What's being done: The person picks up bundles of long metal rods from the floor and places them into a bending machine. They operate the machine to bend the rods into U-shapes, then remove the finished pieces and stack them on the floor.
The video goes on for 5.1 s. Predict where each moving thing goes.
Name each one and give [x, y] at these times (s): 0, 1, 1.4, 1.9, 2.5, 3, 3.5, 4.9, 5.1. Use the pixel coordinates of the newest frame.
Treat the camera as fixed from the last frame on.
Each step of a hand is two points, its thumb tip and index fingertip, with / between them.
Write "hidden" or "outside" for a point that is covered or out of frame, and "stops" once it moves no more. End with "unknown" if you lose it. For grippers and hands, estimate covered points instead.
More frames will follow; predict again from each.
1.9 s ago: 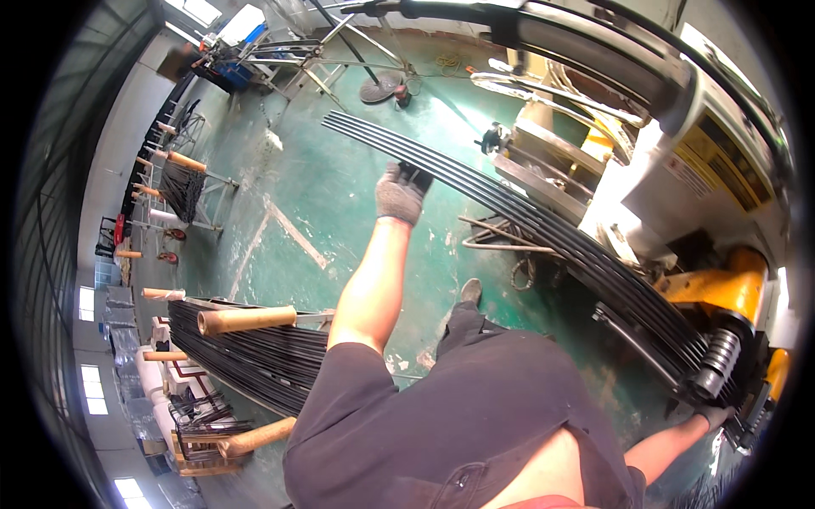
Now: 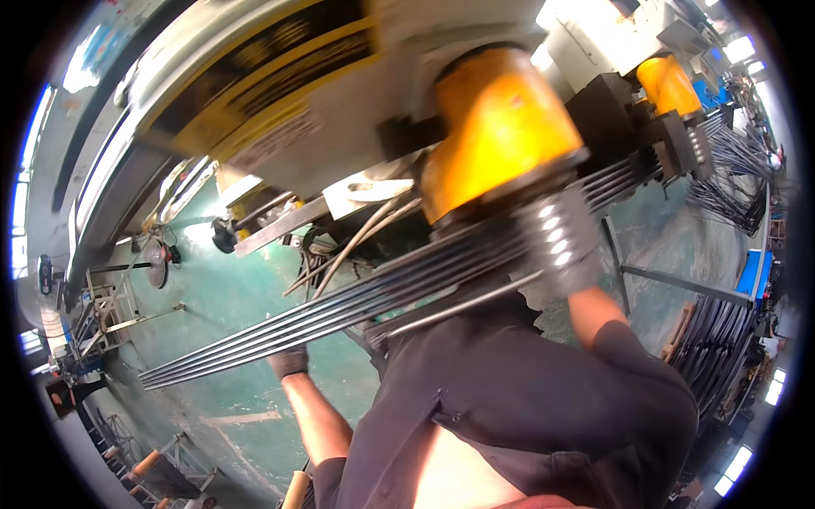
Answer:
bundle of dark metal rods: [604, 188] [541, 165] [570, 185] [593, 187] [638, 233] [653, 214] [664, 216] [648, 222] [632, 220]
left hand: [291, 324]/[286, 315] [375, 290]/[386, 275] [393, 312]/[386, 296] [262, 362]/[273, 331] unknown
right hand: [542, 237]/[545, 243] [603, 242]/[594, 241] [634, 145]/[618, 140] [607, 115]/[595, 110] [615, 127]/[604, 121] [625, 132]/[618, 137] [629, 137]/[620, 135] [607, 145]/[598, 148] [601, 144]/[584, 136]

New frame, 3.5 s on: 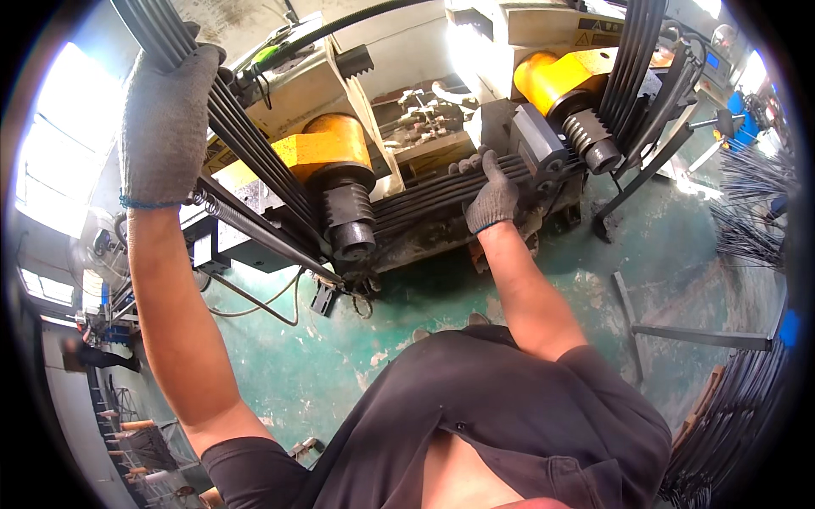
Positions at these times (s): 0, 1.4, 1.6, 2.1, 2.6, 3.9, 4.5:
bundle of dark metal rods: [443, 196] [430, 206] [420, 213] [439, 205] [429, 217] outside outside
left hand: [212, 44]/[205, 40] [207, 92]/[217, 75] [203, 110]/[199, 86] [202, 119]/[193, 107] [201, 140]/[202, 142] outside outside
right hand: [491, 150]/[482, 151] [484, 165]/[476, 170] [484, 167]/[478, 165] [482, 167]/[472, 170] [484, 166]/[468, 169] [306, 469]/[313, 466] outside

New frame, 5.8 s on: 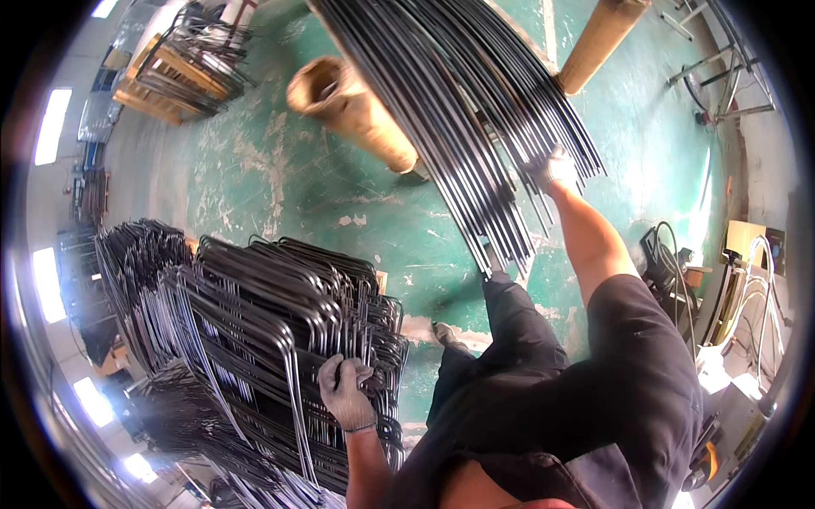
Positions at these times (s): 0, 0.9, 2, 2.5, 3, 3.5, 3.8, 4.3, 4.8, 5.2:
bundle of dark metal rods: hidden [466, 43] [512, 225] [568, 353] [655, 435] [677, 465] [673, 472] [666, 480] stops
left hand: [348, 363]/[341, 357] [456, 287]/[450, 277] [502, 172]/[514, 186] [586, 254]/[589, 259] [710, 408]/[716, 399] [764, 360]/[758, 361] [752, 347]/[747, 354] [753, 324]/[749, 330] [751, 345]/[748, 349] [753, 340]/[750, 344]
right hand: [525, 166]/[562, 144] [523, 144]/[523, 160] [555, 469]/[563, 474] [566, 468]/[567, 467] [612, 465]/[616, 463] [640, 497]/[641, 491] [658, 492]/[656, 487] [653, 497]/[651, 490] [647, 496]/[646, 490] [645, 495]/[639, 492]

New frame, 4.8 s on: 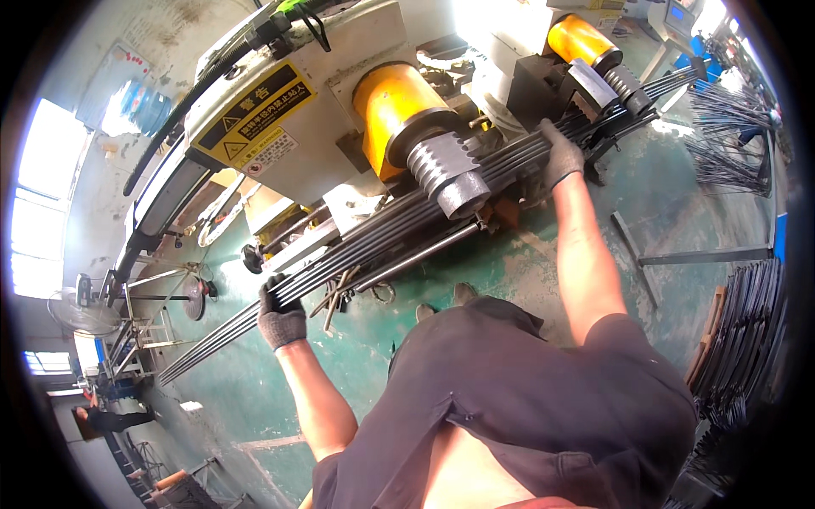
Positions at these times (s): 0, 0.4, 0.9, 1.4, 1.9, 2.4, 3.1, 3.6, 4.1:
bundle of dark metal rods: [509, 162] [509, 153] [502, 157] [509, 152] [495, 182] [479, 176] [411, 206] [511, 164] [566, 135]
left hand: [261, 290]/[267, 283] [255, 285]/[262, 276] [298, 270]/[299, 257] [263, 320]/[268, 304] [211, 350]/[214, 336] [174, 367]/[176, 361] [172, 368]/[177, 360] [177, 366]/[178, 360] [169, 376]/[177, 365]
right hand: [548, 121]/[541, 128] [548, 117]/[550, 128] [526, 124]/[519, 134] [547, 115]/[535, 124] [519, 114]/[506, 115] [550, 233]/[539, 239] [535, 250]/[530, 257] [565, 295]/[563, 286] [525, 287]/[523, 295]

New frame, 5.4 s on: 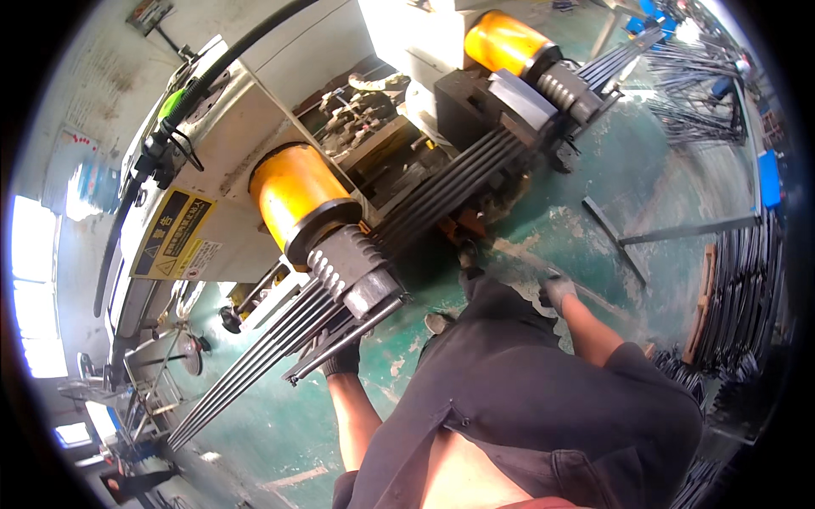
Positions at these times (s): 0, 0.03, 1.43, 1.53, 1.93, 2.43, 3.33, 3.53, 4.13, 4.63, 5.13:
bundle of dark metal rods: [452, 185] [449, 185] [420, 196] [424, 198] [442, 213] [448, 220] [450, 212] [447, 210] [443, 215] [439, 219] [444, 215]
left hand: [346, 327]/[343, 319] [342, 329]/[342, 320] [125, 409]/[120, 387] [112, 408]/[99, 391] unknown
right hand: [540, 280]/[541, 285] [539, 276]/[539, 280] [470, 125]/[464, 140] [473, 124]/[467, 138] [473, 123]/[464, 132] [472, 125]/[459, 130] [472, 127]/[462, 134] [472, 128]/[460, 134] [469, 142]/[458, 145] [463, 150]/[459, 153] [466, 150]/[455, 157]

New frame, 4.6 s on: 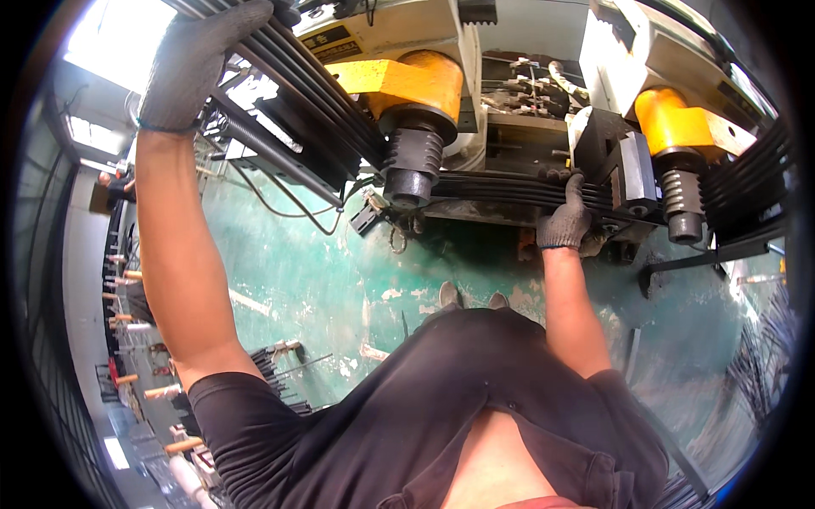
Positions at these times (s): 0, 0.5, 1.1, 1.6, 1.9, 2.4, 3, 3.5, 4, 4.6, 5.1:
bundle of dark metal rods: [507, 190] [513, 190] [460, 283] [387, 422] [303, 390] [256, 482] outside outside stops
left hand: [271, 4]/outside [278, 4]/outside [160, 217]/[170, 178] [219, 462]/[215, 457] outside outside outside outside [277, 469]/[279, 468] [275, 457]/[278, 456] [270, 455]/[274, 454]
right hand: [577, 174]/[573, 175] [578, 175]/[566, 173] [596, 218]/[570, 213] [468, 273]/[463, 287] [242, 369]/[253, 372] [280, 505]/[282, 501] outside [283, 432]/[273, 425] [280, 386]/[280, 382] [272, 398]/[277, 396] [265, 401]/[272, 401]

